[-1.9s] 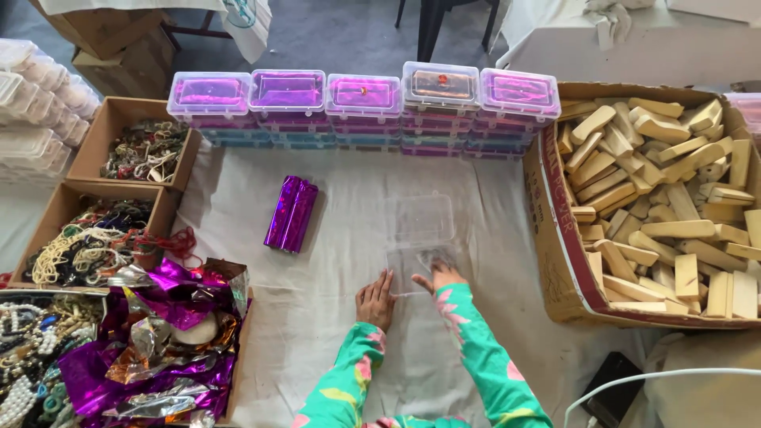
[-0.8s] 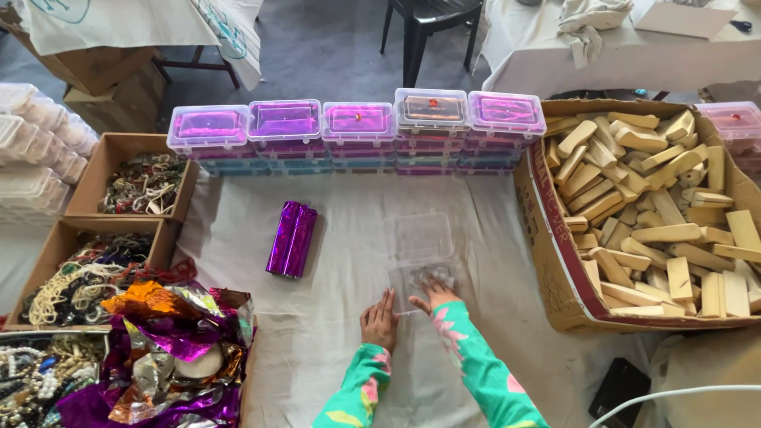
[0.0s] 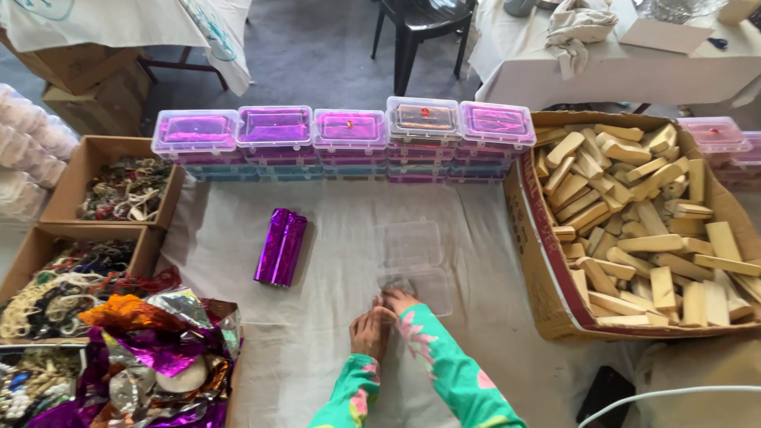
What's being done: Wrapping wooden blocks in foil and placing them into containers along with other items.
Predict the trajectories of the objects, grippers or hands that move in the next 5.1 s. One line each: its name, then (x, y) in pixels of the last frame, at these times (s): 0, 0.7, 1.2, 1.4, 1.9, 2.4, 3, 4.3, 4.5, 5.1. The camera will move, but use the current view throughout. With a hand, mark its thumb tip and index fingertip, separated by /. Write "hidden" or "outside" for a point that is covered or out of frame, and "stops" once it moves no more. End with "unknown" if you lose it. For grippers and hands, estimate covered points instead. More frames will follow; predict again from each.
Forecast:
small white wiping cloth: (396, 287) (420, 289) (400, 292) (423, 295) (398, 288) (428, 282) (403, 298) (412, 289) (408, 294) (426, 285)
right hand: (377, 311)/(381, 297) (392, 316)/(408, 295) (380, 324)/(382, 301) (403, 319)/(409, 312) (381, 313)/(380, 305) (404, 301)/(413, 281) (384, 330)/(392, 306) (388, 312)/(397, 287) (391, 322)/(392, 302) (405, 306)/(412, 288)

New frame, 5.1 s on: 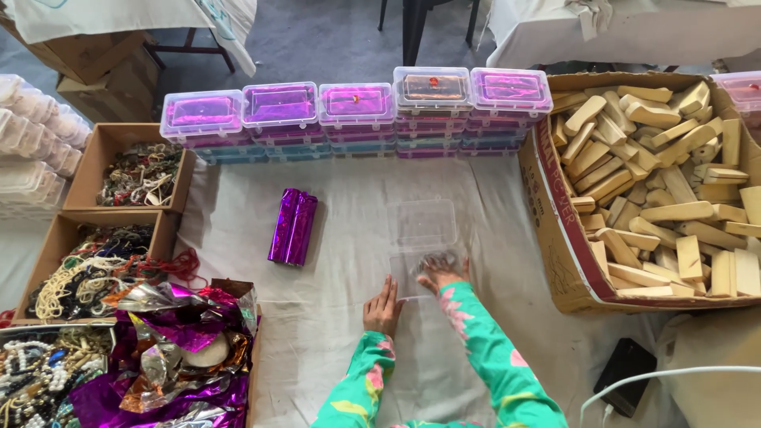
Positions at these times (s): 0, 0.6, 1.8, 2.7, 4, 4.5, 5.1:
small white wiping cloth: (438, 262) (437, 261) (407, 264) (411, 263) (428, 263) (434, 264) (427, 267)
right hand: (417, 283)/(424, 265) (414, 281)/(423, 257) (388, 296)/(394, 272) (393, 284)/(397, 262) (411, 288)/(414, 272) (415, 287)/(422, 268) (407, 287)/(415, 267)

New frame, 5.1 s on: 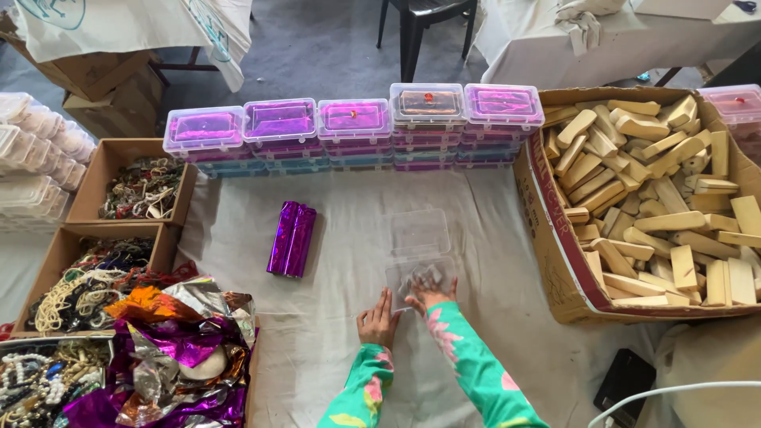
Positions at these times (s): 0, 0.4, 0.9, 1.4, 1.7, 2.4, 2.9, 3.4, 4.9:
small white wiping cloth: (423, 278) (432, 270) (436, 279) (418, 271) (435, 270) (406, 273) (437, 270) (437, 269) (430, 271)
right hand: (404, 299)/(412, 279) (412, 287)/(418, 274) (422, 292)/(429, 286) (397, 294)/(402, 270) (410, 291)/(422, 269) (388, 297)/(394, 283) (417, 287)/(426, 268) (421, 290)/(428, 273) (404, 301)/(414, 283)

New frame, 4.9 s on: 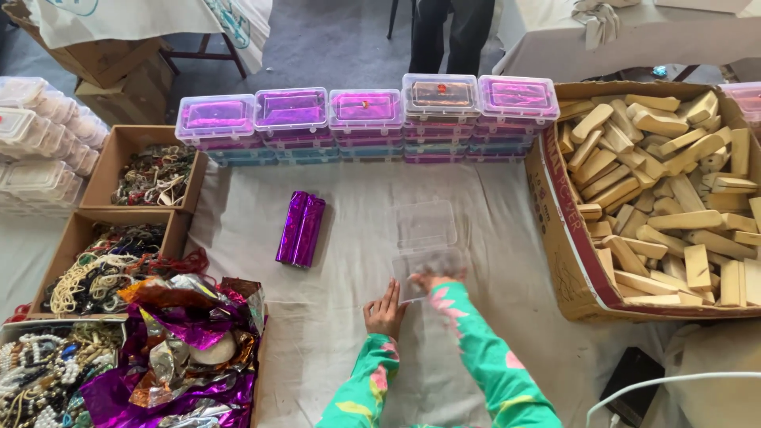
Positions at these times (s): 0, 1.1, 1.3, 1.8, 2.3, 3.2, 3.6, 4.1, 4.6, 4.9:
small white wiping cloth: (438, 265) (415, 268) (417, 266) (433, 274) (412, 266) (413, 267) (446, 269) (429, 289) (412, 271) (414, 267)
right hand: (410, 294)/(421, 277) (392, 301)/(399, 278) (399, 285)/(401, 264) (411, 291)/(425, 271) (390, 288)/(396, 265) (396, 290)/(398, 268) (425, 290)/(438, 269) (406, 308)/(417, 294) (386, 302)/(394, 281) (389, 285)/(397, 267)

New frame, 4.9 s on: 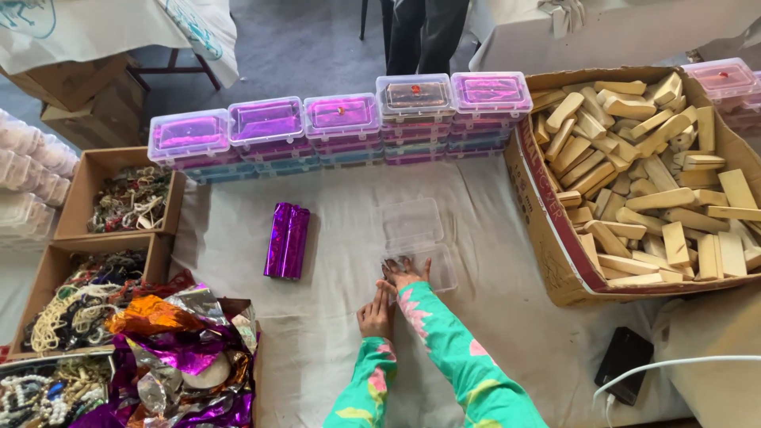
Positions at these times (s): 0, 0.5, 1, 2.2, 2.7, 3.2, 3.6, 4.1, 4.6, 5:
open clear plastic container: (416, 247) (412, 246) (416, 242) (429, 255) (428, 263) (413, 259) stops
small white wiping cloth: (400, 264) (417, 277) (402, 262) (412, 283) (449, 261) (483, 272) stops
purple foil-wrapped block: (296, 243) (296, 243) (296, 243) (296, 243) (296, 243) (296, 243) (296, 243) (304, 236) (347, 261) (396, 277)
left hand: (392, 301)/(383, 286) (389, 300)/(378, 280) (391, 296)/(382, 283) (395, 297)/(390, 286) (400, 314)/(390, 296) (398, 316)/(383, 297) (335, 263)/(327, 258) (313, 249)/(292, 225) (349, 280)/(329, 261) (396, 283)/(366, 272)
right hand: (376, 284)/(383, 266) (405, 291)/(405, 280) (383, 289)/(387, 263) (396, 288)/(412, 291) (444, 259)/(444, 262) (413, 298)/(423, 277) (406, 312)/(414, 288) (407, 312)/(414, 290) (400, 316)/(415, 289) (419, 283)/(413, 273)

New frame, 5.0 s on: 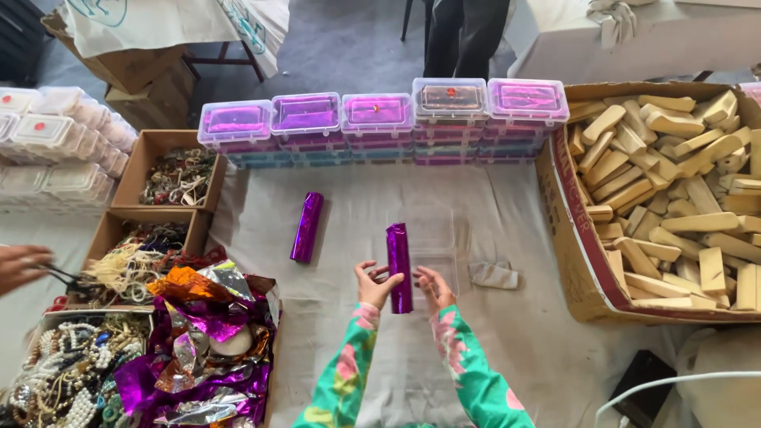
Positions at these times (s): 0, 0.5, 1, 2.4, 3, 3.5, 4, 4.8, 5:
purple foil-wrapped block: (400, 269) (413, 271) (412, 283) (421, 287) stops
left hand: (401, 276)/(373, 262) (413, 283)/(389, 263) (417, 295)/(410, 271) (398, 288)/(398, 276) (404, 294)/(402, 278) (385, 284)/(385, 265) (387, 287)/(375, 266) (387, 288)/(378, 275) (386, 288)/(379, 276)
right hand: (422, 277)/(418, 267) (425, 283)/(421, 273) (422, 298)/(421, 279) (429, 294)/(428, 276) (432, 296)/(431, 277) (449, 283)/(444, 277) (448, 289)/(445, 281) (449, 291)/(455, 263) (448, 292)/(455, 265)

